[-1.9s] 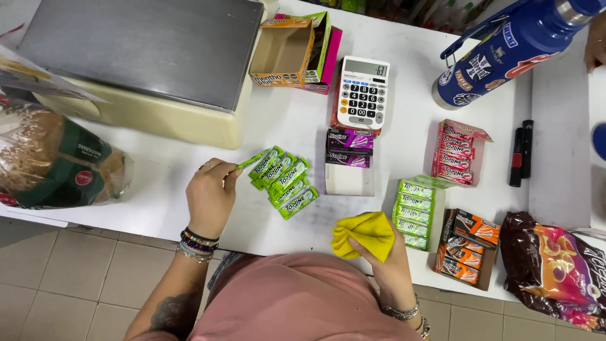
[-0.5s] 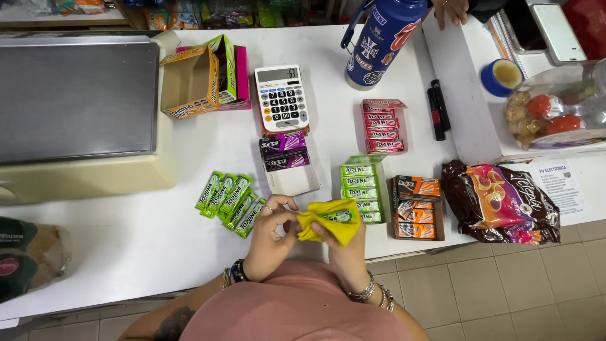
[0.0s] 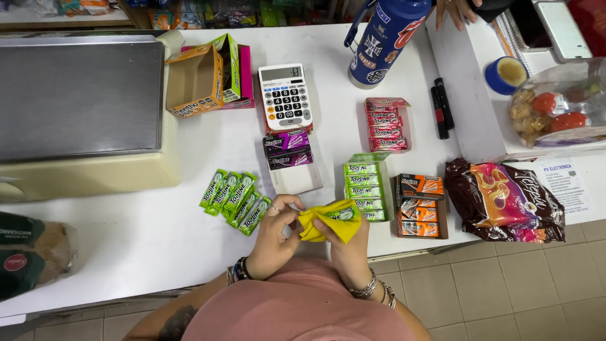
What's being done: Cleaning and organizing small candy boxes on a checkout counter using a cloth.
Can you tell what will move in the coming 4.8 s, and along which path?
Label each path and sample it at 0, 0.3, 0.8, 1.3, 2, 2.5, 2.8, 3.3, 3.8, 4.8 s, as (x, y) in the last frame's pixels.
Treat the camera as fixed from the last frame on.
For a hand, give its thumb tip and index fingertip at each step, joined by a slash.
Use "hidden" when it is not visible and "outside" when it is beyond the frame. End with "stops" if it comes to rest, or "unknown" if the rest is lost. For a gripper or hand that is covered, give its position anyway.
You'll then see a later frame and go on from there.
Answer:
yellow cleaning cloth: (330, 223) (346, 220) (357, 217) (335, 215) (322, 223) (322, 227) (317, 235) (423, 245) (421, 251) (326, 260)
green Topline gum pack: (335, 216) (319, 221) (307, 212) (301, 196) (321, 204) (318, 205) (305, 212) (361, 190) (366, 211) hidden
left hand: (302, 224)/(301, 228) (305, 225)/(303, 225) (284, 212)/(286, 219) (282, 213)/(288, 211) (291, 230)/(288, 226) (297, 227)/(309, 209) (308, 219)/(303, 222) (353, 199)/(360, 184) (369, 218)/(371, 210) (235, 211)/(225, 200)
right hand: (314, 220)/(327, 209) (333, 214)/(343, 205) (349, 208)/(356, 201) (324, 214)/(330, 201) (307, 222)/(319, 217) (312, 224)/(322, 222) (307, 239)/(310, 219) (412, 235)/(420, 232) (409, 240)/(421, 233) (311, 266)/(320, 240)

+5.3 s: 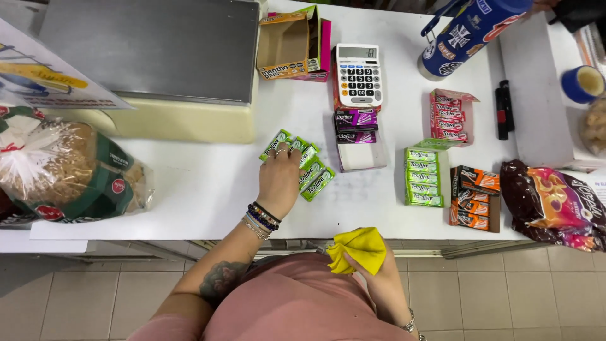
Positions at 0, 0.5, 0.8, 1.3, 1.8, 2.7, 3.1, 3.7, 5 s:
yellow cleaning cloth: (357, 250) (353, 245) (331, 245) (361, 244) (484, 260) (471, 225) (450, 220) (424, 168) (414, 179)
green Topline gum pack: hidden (333, 189) (347, 235) (366, 239) (414, 203) (427, 186) hidden hidden hidden
green Topline gum pack: (318, 184) (318, 184) (318, 184) (318, 184) (318, 184) (318, 184) (318, 184) (321, 183) (419, 173)
left hand: (300, 170)/(294, 158) (317, 202)/(319, 190) (314, 244)/(336, 224) (329, 247)/(354, 229) (390, 201)/(406, 197) (423, 194)/(424, 183) (418, 189)/(417, 177) (312, 187)/(309, 174) (386, 191)/(408, 163)
right hand: (344, 253)/(349, 239) (341, 243)/(346, 228) (315, 246)/(324, 228) (348, 239)/(355, 236) (480, 249)/(490, 250) (465, 217)/(472, 210) (440, 215)/(439, 212) (414, 183)/(432, 157) (403, 179)/(423, 156)

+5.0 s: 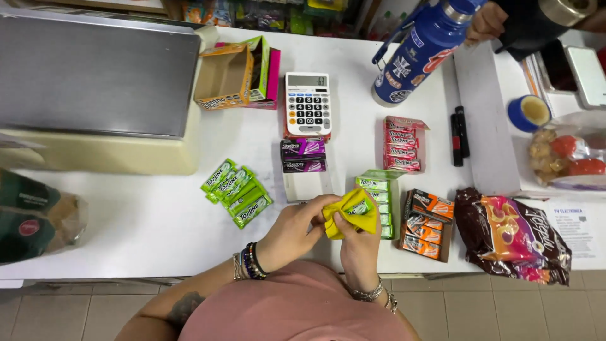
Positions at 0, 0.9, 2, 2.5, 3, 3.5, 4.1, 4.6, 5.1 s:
yellow cleaning cloth: (349, 214) (435, 272) (350, 215) (378, 253) (334, 286) (309, 321) (244, 322) (297, 296) (316, 272)
green Topline gum pack: (354, 208) (373, 194) hidden hidden hidden hidden hidden hidden hidden
left hand: (318, 227)/(338, 199) (353, 197)/(370, 197) (322, 222)/(314, 219) (362, 252)/(361, 243) (327, 269)/(326, 270) (290, 298)/(303, 319) (260, 299)/(270, 300) (279, 264)/(301, 271) (312, 269)/(332, 268)
right hand: (336, 214)/(361, 189) (438, 263)/(450, 260) (353, 240)/(378, 198) (384, 262)/(409, 227) (356, 313)/(366, 292) outside/(337, 337) (293, 304)/(292, 298) (346, 294)/(338, 288) (328, 283)/(339, 284)

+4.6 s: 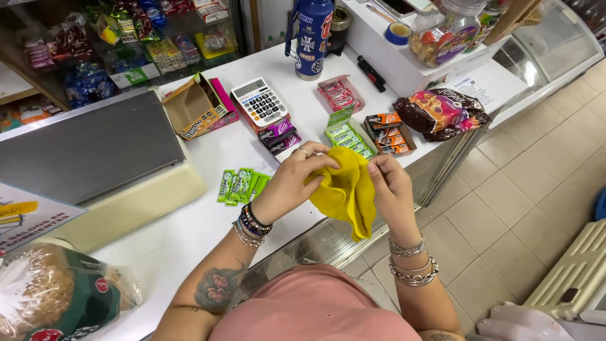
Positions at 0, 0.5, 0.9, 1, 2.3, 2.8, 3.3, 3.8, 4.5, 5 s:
yellow cleaning cloth: (345, 189) (346, 168) (353, 186) (356, 185) (321, 225) (324, 214) (346, 191) (344, 188) (382, 179) (432, 168)
green Topline gum pack: (270, 190) (270, 190) (270, 190) (270, 190) (270, 190) (269, 188) (277, 209) (358, 180) (364, 180) (343, 128)
left hand: (320, 178)/(338, 165) (343, 167)/(354, 156) (316, 179)/(327, 151) (316, 176)/(322, 173) (290, 200)/(282, 189) (267, 206)/(265, 199) (276, 220)/(270, 212) (353, 190)/(352, 167) (364, 187)/(373, 172) (336, 136)/(341, 133)
right hand: (373, 165)/(366, 169) (358, 170)/(365, 169) (378, 169)/(365, 155) (389, 172)/(373, 156) (331, 215)/(310, 214) (321, 226)/(309, 214) (337, 195)/(331, 178) (350, 200)/(345, 188) (392, 167)/(383, 171) (452, 156)/(445, 156)

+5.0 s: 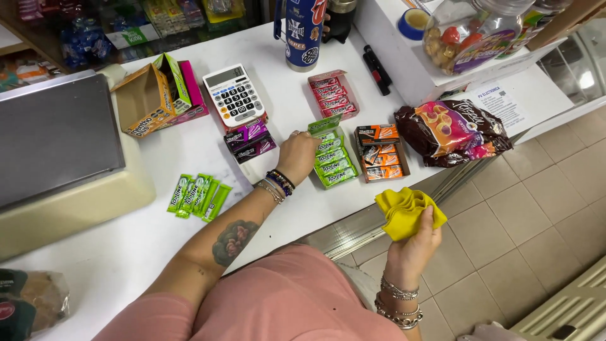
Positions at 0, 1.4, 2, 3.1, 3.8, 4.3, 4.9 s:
yellow cleaning cloth: (409, 212) (311, 210) (287, 204) (323, 203) (383, 205) (378, 205) (362, 220)
green Topline gum pack: (216, 203) (222, 196) (300, 195) hidden (324, 142) (327, 139) (329, 138)
left hand: (313, 147)/(321, 144) (212, 212)/(213, 213) (283, 206)/(286, 199) (292, 215)/(303, 192) (307, 143)/(312, 140) (333, 165)/(337, 148) (234, 188)/(230, 171)
right hand: (434, 205)/(428, 199) (293, 208)/(287, 199) (291, 213)/(290, 200) (323, 196)/(329, 191) (392, 192)/(399, 191) (392, 197)/(390, 200) (359, 205)/(350, 208)

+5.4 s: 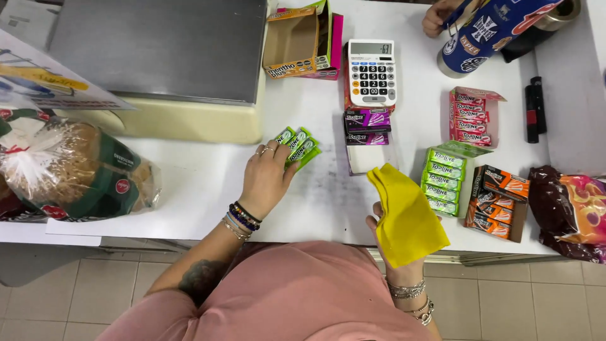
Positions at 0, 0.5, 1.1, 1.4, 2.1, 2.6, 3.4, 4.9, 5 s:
yellow cleaning cloth: (407, 216) (396, 205) (401, 198) (408, 204) (418, 210) (541, 249) (482, 231) (409, 222) (418, 221)
green Topline gum pack: (302, 151) (304, 151) (429, 202) (444, 208) (454, 217) (437, 184) hidden hidden hidden
green Topline gum pack: (309, 157) (309, 157) (309, 157) (309, 157) (309, 157) (309, 157) (309, 157) (440, 232) (407, 229)
left hand: (295, 165)/(287, 155) (290, 160)/(294, 153) (398, 211)/(400, 211) (401, 216)/(402, 215) (403, 220)/(401, 224) (419, 189)/(416, 191) (376, 151)/(382, 139) (384, 229)/(395, 214) (385, 228)/(382, 214)
right hand: (424, 208)/(409, 191) (402, 207)/(397, 192) (409, 216)/(410, 199) (421, 213)/(425, 195) (427, 212)/(434, 204) (569, 260)/(570, 251) (509, 229)/(493, 217) (415, 225)/(421, 214) (427, 225)/(429, 216)

